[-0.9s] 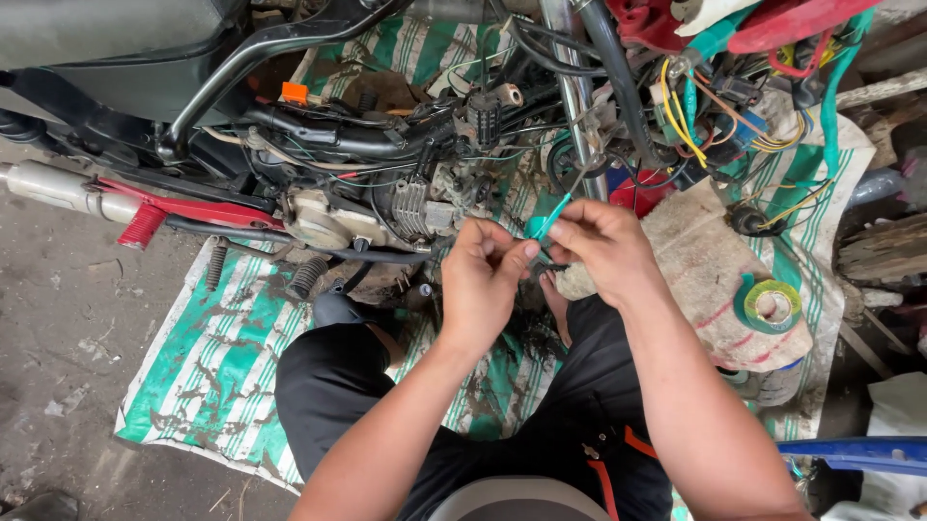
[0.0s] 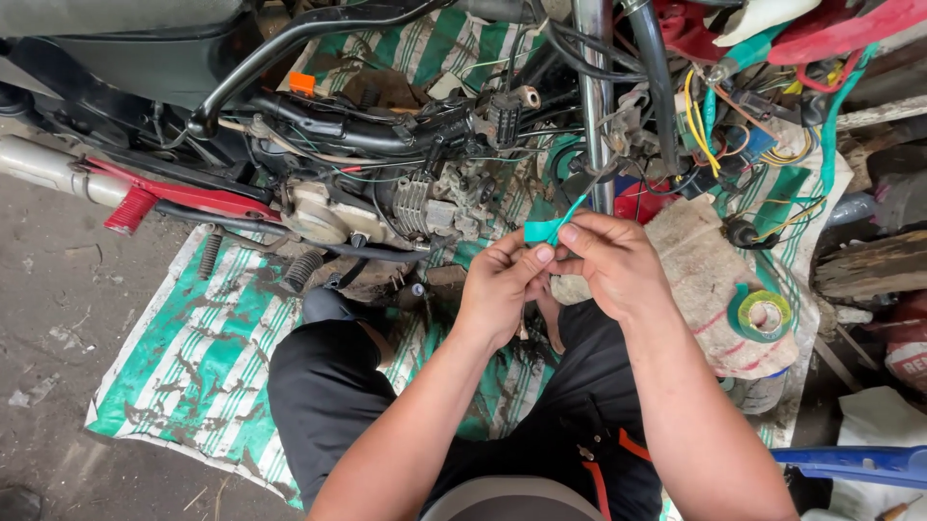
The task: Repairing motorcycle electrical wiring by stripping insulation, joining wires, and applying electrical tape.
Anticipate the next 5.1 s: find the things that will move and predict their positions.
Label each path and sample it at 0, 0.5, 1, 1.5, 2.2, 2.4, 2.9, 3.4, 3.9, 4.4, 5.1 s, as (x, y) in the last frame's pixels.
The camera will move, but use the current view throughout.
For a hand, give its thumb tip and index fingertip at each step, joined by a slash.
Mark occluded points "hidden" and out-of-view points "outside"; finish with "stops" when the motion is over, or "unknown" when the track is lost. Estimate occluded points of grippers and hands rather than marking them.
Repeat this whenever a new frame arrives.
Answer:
strip of green electrical tape: (539, 232) (546, 233) (554, 247) (562, 261) (566, 274) (567, 268) (570, 267) (567, 271) (564, 272) (556, 268) (549, 238)
left hand: (553, 245)/(549, 230) (532, 232)/(539, 242) (565, 266)/(543, 249) (560, 279)/(578, 274) (566, 223)/(571, 216) (560, 224)/(562, 223) (554, 222)/(557, 228) (559, 233)/(559, 226) (554, 230)/(561, 227) (558, 228)/(564, 225) (549, 234)/(557, 226)
right hand: (562, 228)/(557, 230) (565, 230)/(562, 235) (560, 230)/(557, 235) (558, 248)/(558, 240) (560, 259)/(559, 239) (565, 256)/(569, 225) (563, 258)/(571, 222) (557, 259)/(567, 232) (555, 260)/(566, 240) (548, 255)/(555, 238) (540, 248)/(546, 213)

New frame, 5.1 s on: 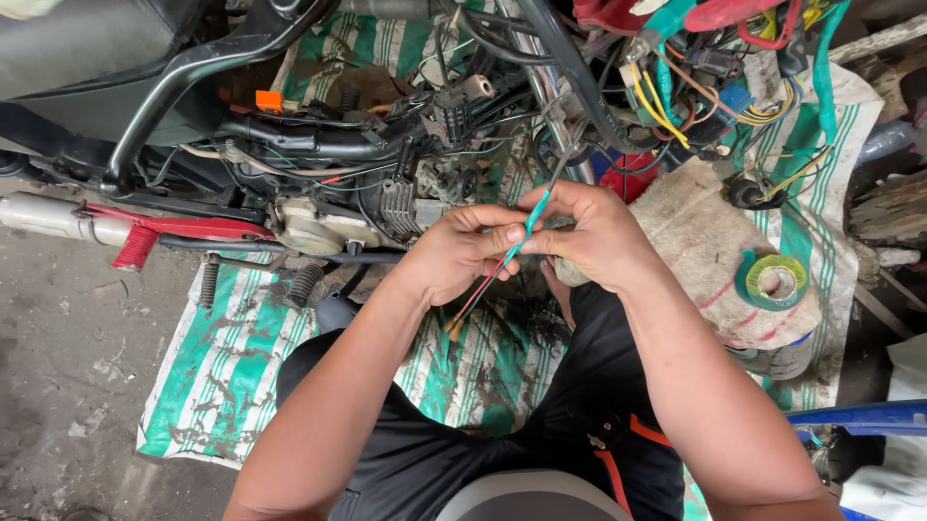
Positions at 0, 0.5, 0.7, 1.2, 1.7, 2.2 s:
strip of green electrical tape: (526, 233) (535, 238) (526, 249) (504, 239) (525, 245) (532, 259)
left hand: (525, 230)/(533, 219) (535, 238)/(537, 226) (535, 239)/(530, 231) (520, 237)/(516, 208) (519, 259)/(523, 262) (529, 222)/(532, 233)
right hand: (518, 245)/(520, 206) (529, 238)/(522, 207) (538, 232)/(538, 214) (535, 225)/(545, 231) (537, 218)/(544, 232) (544, 221)/(554, 221)

